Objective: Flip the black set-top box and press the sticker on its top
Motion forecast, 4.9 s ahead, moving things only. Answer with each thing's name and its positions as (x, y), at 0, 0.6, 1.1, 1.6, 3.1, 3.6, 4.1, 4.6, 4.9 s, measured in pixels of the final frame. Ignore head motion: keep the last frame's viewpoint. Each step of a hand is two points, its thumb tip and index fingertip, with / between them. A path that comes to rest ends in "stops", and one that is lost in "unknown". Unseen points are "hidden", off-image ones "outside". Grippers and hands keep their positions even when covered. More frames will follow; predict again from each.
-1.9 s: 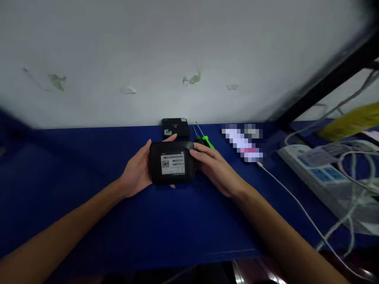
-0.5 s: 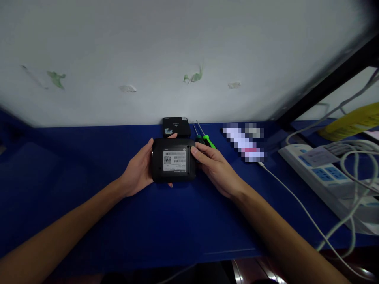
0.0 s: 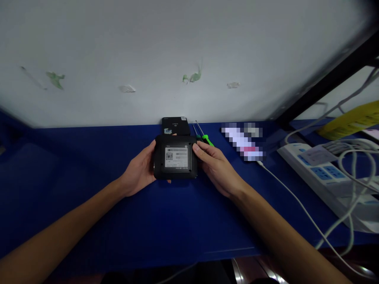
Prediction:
black set-top box: (176, 158) (176, 158) (179, 155) (179, 155) (178, 161) (176, 166) stops
left hand: (157, 139)/(177, 143) (159, 140)/(178, 147) (176, 166)/(180, 153) (164, 145)/(178, 158) (170, 155)/(173, 136) (171, 158)/(173, 139) (175, 163)/(175, 143) (181, 171)/(175, 147) (181, 169)/(175, 148)
right hand: (191, 143)/(182, 147) (191, 143)/(187, 152) (195, 141)/(187, 145) (195, 141)/(187, 145) (191, 146)/(186, 138) (191, 150)/(188, 146) (190, 150)/(188, 147) (185, 156)/(186, 148) (183, 161)/(186, 147)

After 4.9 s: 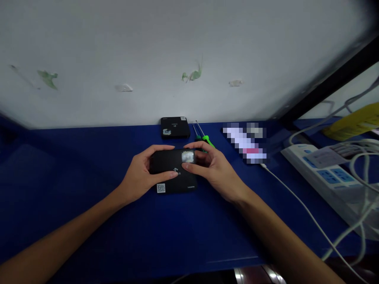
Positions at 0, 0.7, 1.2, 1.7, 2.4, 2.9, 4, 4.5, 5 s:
left hand: (181, 173)/(175, 150) (179, 171)/(171, 146) (177, 164)/(168, 145) (163, 147)/(166, 150) (175, 160)/(170, 149) (152, 139)/(156, 136) (167, 151)/(170, 149) (172, 157)/(167, 154) (151, 139)/(158, 153)
right hand: (183, 165)/(186, 150) (186, 163)/(184, 146) (187, 159)/(186, 142) (186, 160)/(185, 144) (185, 161)/(183, 146) (184, 161)/(183, 147) (185, 161)/(185, 147) (184, 162)/(183, 147) (181, 165)/(180, 150)

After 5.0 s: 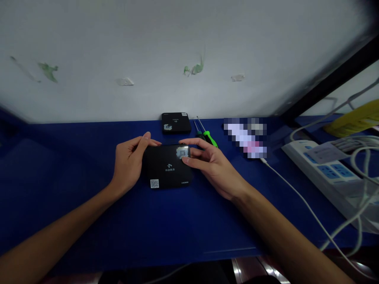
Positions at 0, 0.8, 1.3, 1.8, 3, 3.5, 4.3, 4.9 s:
black set-top box: (169, 166) (172, 165) (174, 161) (175, 159) (175, 159) (175, 159) (176, 160) (181, 161)
left hand: (151, 133)/(159, 147) (150, 130)/(157, 141) (155, 134)/(158, 156) (156, 136)/(160, 151) (156, 137)/(165, 143) (156, 137)/(166, 142) (156, 141)/(163, 135) (177, 187)/(170, 128)
right hand: (181, 158)/(181, 144) (184, 156)/(184, 142) (187, 152)/(186, 138) (189, 146)/(187, 135) (192, 144)/(188, 136) (193, 144)/(187, 137) (196, 143)/(188, 137) (197, 145)/(192, 138)

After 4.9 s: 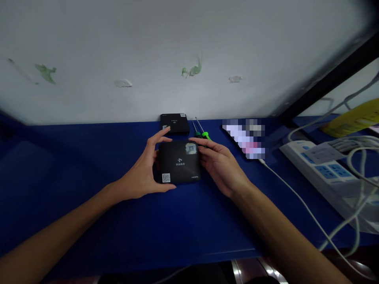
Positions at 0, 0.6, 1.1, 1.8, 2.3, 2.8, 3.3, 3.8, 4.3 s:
black set-top box: (179, 163) (181, 163) (182, 164) (167, 153) (176, 151) (173, 161) (174, 167) (176, 174) (177, 175)
bright green screwdriver: (205, 135) (205, 135) (205, 135) (205, 135) (205, 135) (205, 135) (205, 135) (206, 134) (215, 123)
left hand: (176, 189)/(168, 129) (175, 185)/(170, 129) (177, 186)/(172, 130) (148, 149)/(167, 144) (179, 179)/(156, 120) (178, 184)/(173, 130) (177, 190)/(171, 133) (177, 197)/(176, 138) (179, 198)/(179, 140)
right hand: (196, 146)/(191, 140) (208, 142)/(203, 136) (197, 141)/(191, 138) (181, 158)/(175, 145) (188, 144)/(189, 152) (181, 152)/(181, 158) (212, 137)/(210, 138) (209, 143)/(212, 145) (217, 133)/(220, 135)

